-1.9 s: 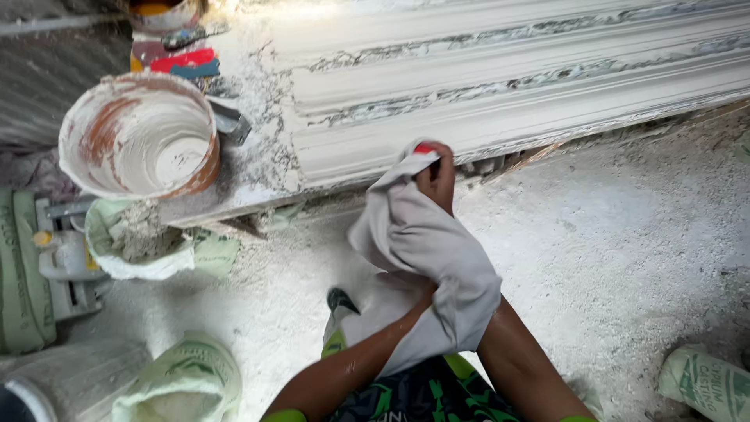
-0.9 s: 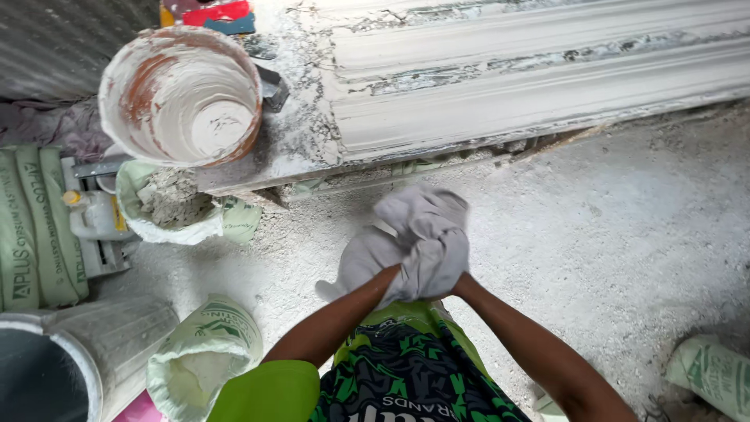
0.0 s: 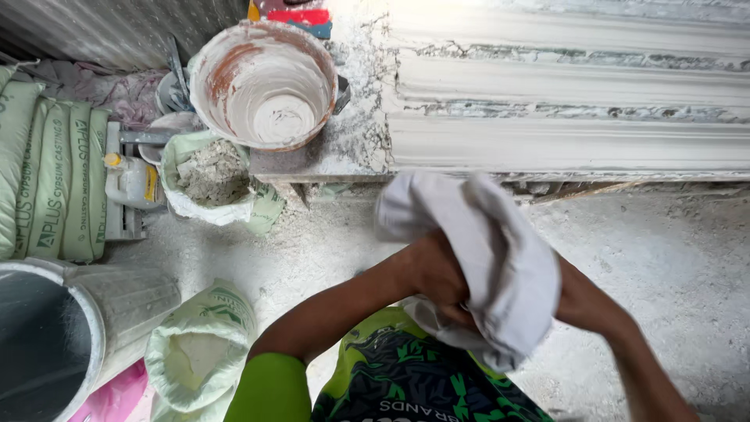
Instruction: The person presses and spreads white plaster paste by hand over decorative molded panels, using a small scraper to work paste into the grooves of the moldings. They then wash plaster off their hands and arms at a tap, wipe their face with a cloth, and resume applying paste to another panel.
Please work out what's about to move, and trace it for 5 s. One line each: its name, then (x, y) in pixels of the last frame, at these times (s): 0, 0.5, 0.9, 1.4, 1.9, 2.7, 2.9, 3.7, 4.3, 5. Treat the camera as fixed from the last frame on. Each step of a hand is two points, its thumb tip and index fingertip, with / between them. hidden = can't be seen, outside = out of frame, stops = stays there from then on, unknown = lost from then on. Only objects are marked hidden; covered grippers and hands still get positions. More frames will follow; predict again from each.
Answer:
light grey cloth: (480, 258) (523, 128) outside outside hidden hidden hidden hidden hidden hidden
plaster-coated orange bucket: (264, 87) (264, 87) (264, 87) (264, 87) (264, 87) (265, 98) (276, 114) (288, 115) (213, 66) (205, 58)
dark grey rectangular scoop: (341, 94) (341, 94) (341, 94) (341, 94) (341, 94) (341, 94) (340, 86) (337, 47) (195, 62) (222, 69)
left hand: (497, 291)/(514, 265) (538, 181)/(545, 161) (527, 49)/(525, 35) outside unknown
right hand: (539, 282)/(508, 266) (624, 105)/(579, 67) outside outside outside (366, 108)/(357, 102) (360, 112)/(355, 106) (370, 69)/(367, 61) (214, 71)/(208, 61) (366, 110)/(366, 115)

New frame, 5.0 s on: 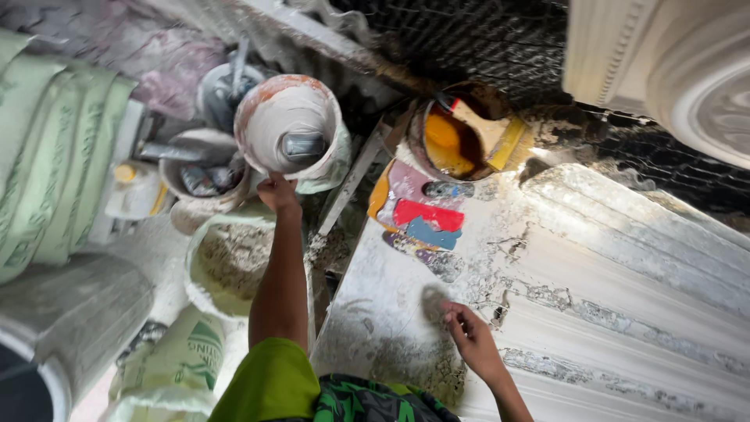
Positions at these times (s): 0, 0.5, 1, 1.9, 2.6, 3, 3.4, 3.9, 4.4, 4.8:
plaster-coated orange bucket: (289, 129) (311, 149) stops
purple-handled putty knife: (421, 254) (421, 254) (417, 273) (363, 332) (341, 273) (386, 303) (362, 331) (324, 347) (318, 299) (358, 286)
left hand: (268, 160)/(271, 172) (301, 182)/(298, 194) (342, 249)/(335, 226) (348, 311)/(339, 289) (362, 288)/(342, 259) (405, 316)/(387, 288) (367, 320)/(372, 312) (327, 371)/(322, 342) (317, 301)/(319, 283) (360, 293)/(351, 270)
right hand: (449, 316)/(444, 306) (445, 314)/(445, 300) (412, 281)/(414, 258) (362, 312)/(361, 320) (363, 293)/(360, 282) (406, 323)/(408, 310) (381, 344)/(379, 338) (405, 350)/(405, 340) (420, 358)/(416, 346) (486, 363)/(480, 352)

